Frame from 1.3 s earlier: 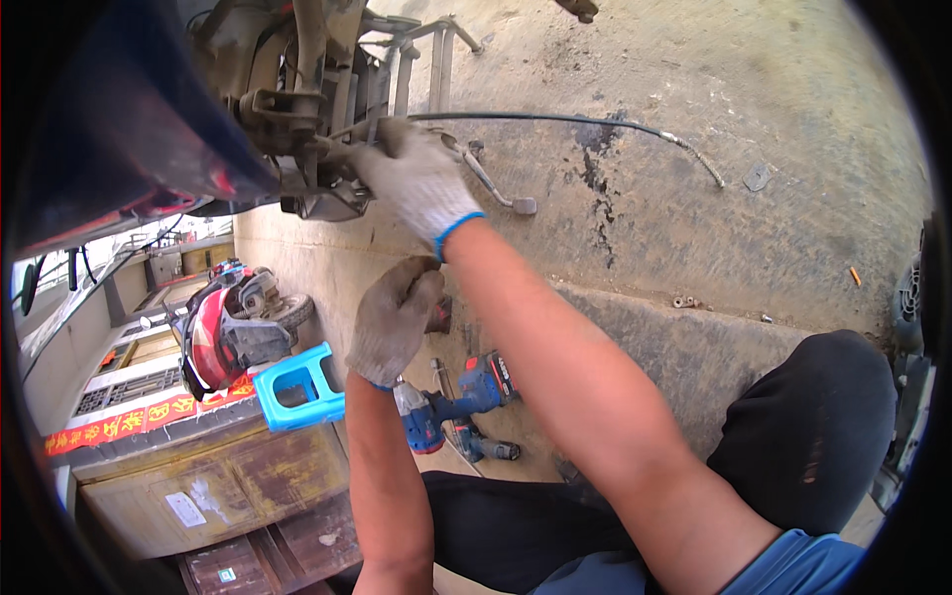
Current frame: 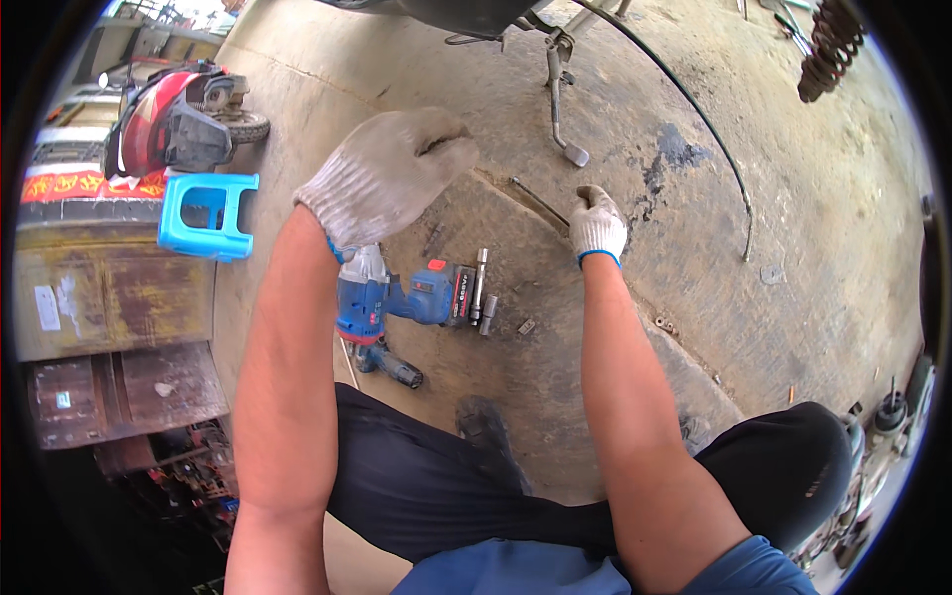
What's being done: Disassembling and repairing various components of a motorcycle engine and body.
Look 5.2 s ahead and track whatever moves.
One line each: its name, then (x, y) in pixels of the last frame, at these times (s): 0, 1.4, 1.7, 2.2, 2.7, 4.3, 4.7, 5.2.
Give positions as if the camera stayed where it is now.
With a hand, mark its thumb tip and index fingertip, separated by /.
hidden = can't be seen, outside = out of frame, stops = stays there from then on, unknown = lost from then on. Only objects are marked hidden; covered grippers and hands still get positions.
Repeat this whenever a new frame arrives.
left hand: (462, 150)/(449, 137) (451, 120)/(453, 112) (495, 161)/(491, 137) (430, 148)/(432, 122) (447, 143)/(446, 125) (814, 347)/(806, 354) (770, 252)/(764, 262) (623, 167)/(617, 173)
right hand: (583, 199)/(581, 192) (707, 66)/(665, 69) (564, 41)/(511, 56) (423, 78)/(385, 100) (446, 77)/(407, 97) unknown

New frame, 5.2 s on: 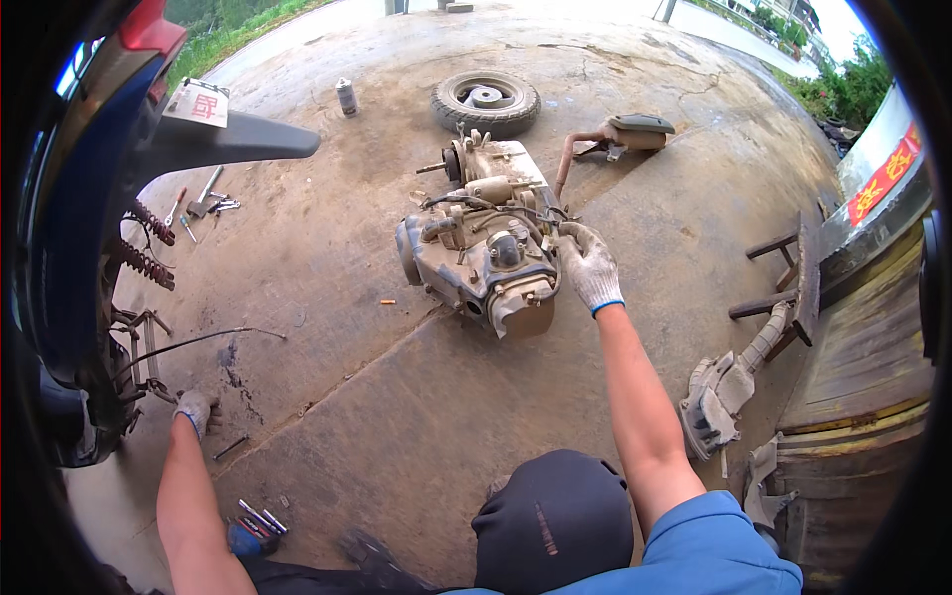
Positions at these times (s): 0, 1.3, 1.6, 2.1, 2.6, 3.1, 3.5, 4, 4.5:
dusty scooter engine: (488, 235) (475, 225) (479, 224) (480, 218) (479, 227) (477, 226) (475, 227) (452, 235) (458, 238)
left hand: (213, 396)/(216, 402) (269, 389)/(270, 397) (269, 381)/(270, 388) (308, 341)/(307, 342) (283, 381)/(283, 386) (269, 367)/(271, 374) (346, 265)/(346, 261) (401, 280)/(369, 248) (394, 268)/(378, 243)
right hand: (562, 241)/(562, 232) (498, 259)/(504, 223) (499, 259)/(499, 225) (493, 260)/(499, 222) (501, 266)/(511, 235) (483, 271)/(497, 244) (360, 246)/(398, 214) (460, 303)/(457, 287) (529, 293)/(535, 284)

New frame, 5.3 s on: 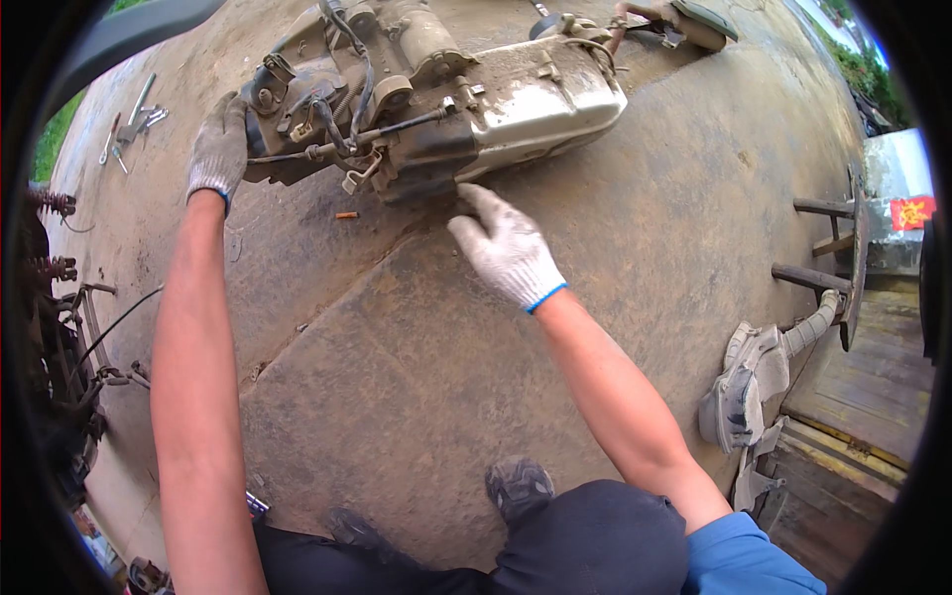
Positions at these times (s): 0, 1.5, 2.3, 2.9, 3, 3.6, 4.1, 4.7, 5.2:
dusty scooter engine: (409, 92) (408, 92) (385, 84) (408, 90) (410, 92) (420, 95) (422, 89) (420, 88) (422, 79)
left hand: (238, 99)/(232, 95) (272, 69)/(263, 58) (273, 71)/(266, 61) (269, 77)/(260, 64) (268, 79)/(260, 66) (266, 74)/(261, 58) (270, 74)/(253, 61) (260, 86)/(240, 96) (292, 153)/(237, 105)
right hand: (457, 223)/(472, 188) (506, 130)/(526, 96) (442, 218)/(421, 197) (432, 247)/(421, 232) (480, 210)/(466, 198) (539, 78)/(548, 52) (549, 82)/(548, 60) (548, 245)/(556, 209) (550, 246)/(556, 210)

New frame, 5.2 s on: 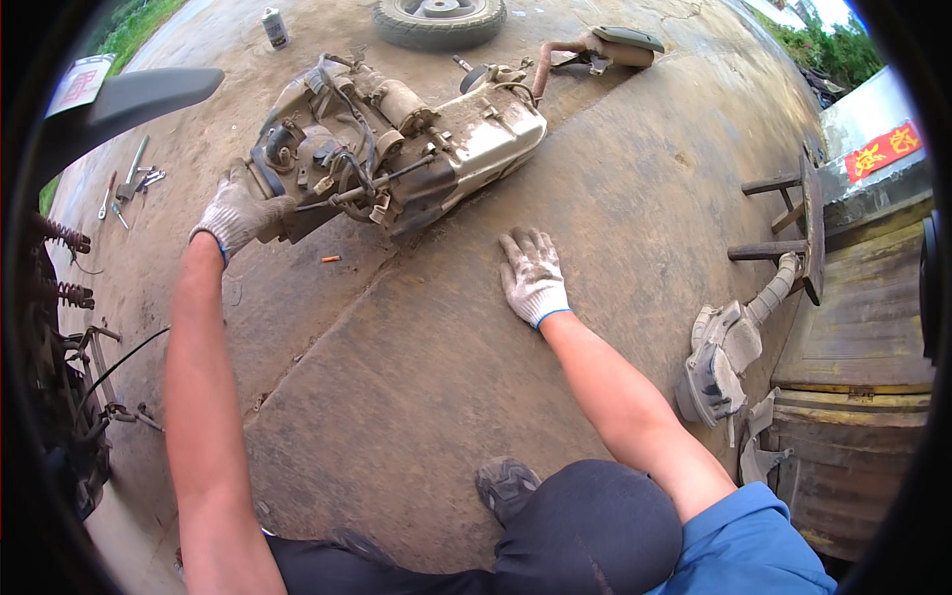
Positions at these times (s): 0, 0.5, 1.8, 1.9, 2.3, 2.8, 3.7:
left hand: (287, 206)/(238, 168) (298, 200)/(243, 164) (300, 199)/(252, 166) (300, 197)/(252, 167) (300, 199)/(252, 148) (300, 196)/(272, 147) (311, 148)/(273, 143)

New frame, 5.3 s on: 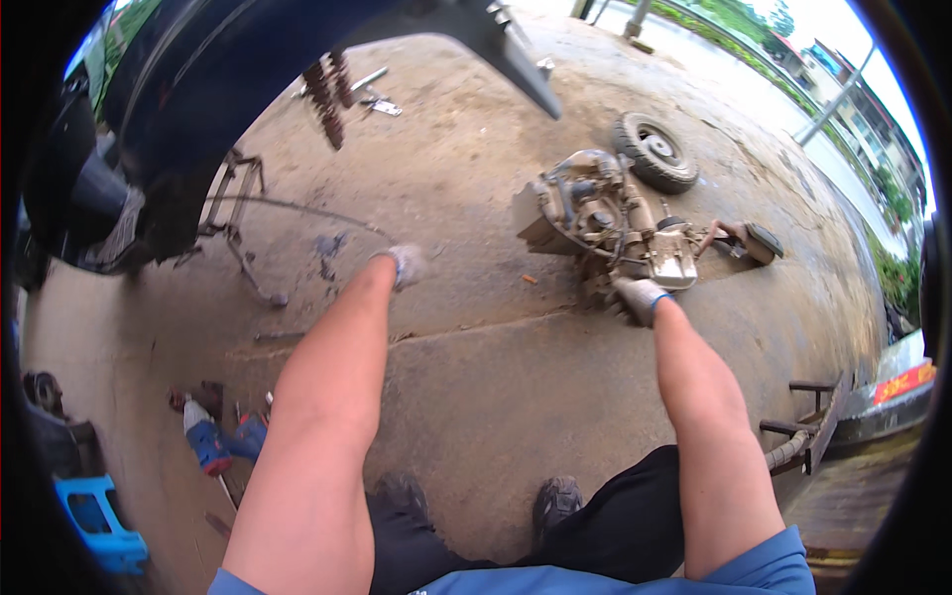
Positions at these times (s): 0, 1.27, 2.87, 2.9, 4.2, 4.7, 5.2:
dusty scooter engine: (602, 226) (618, 219) (604, 233) (603, 235) (494, 456) (536, 492) (615, 562)
left hand: (430, 277)/(426, 270) (459, 267)/(450, 255) (435, 278)/(430, 270) (439, 277)/(433, 269) (361, 505)/(381, 506) (462, 589)/(478, 574) outside
right hand: (611, 284)/(610, 302) (628, 261)/(623, 267) (605, 293)/(604, 300) (606, 294)/(603, 301) (517, 543)/(520, 542) (602, 559)/(594, 555) (679, 594)/(677, 587)

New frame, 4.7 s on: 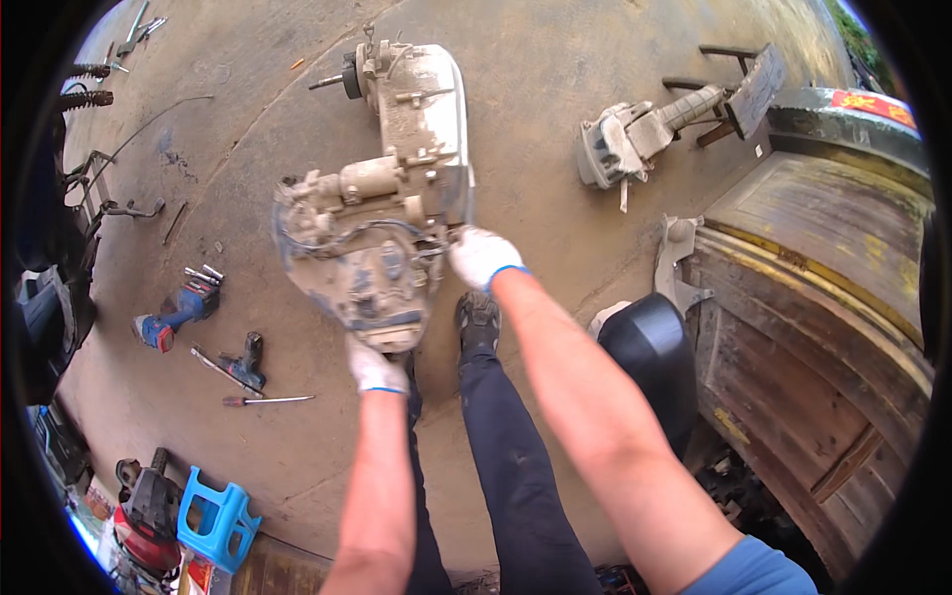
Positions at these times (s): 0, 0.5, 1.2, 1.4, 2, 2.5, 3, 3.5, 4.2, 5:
dusty scooter engine: (384, 201) (524, 254) (537, 261) (522, 263) (549, 224) stops
left hand: (347, 323)/(364, 303) (539, 377)/(541, 368) (596, 403)/(563, 375) (553, 375)/(555, 362) (224, 536)/(263, 518) unknown
right hand: (457, 245)/(461, 244) (612, 285)/(611, 277) (637, 280)/(641, 266) (590, 303)/(594, 309) (255, 555)/(233, 536) unknown

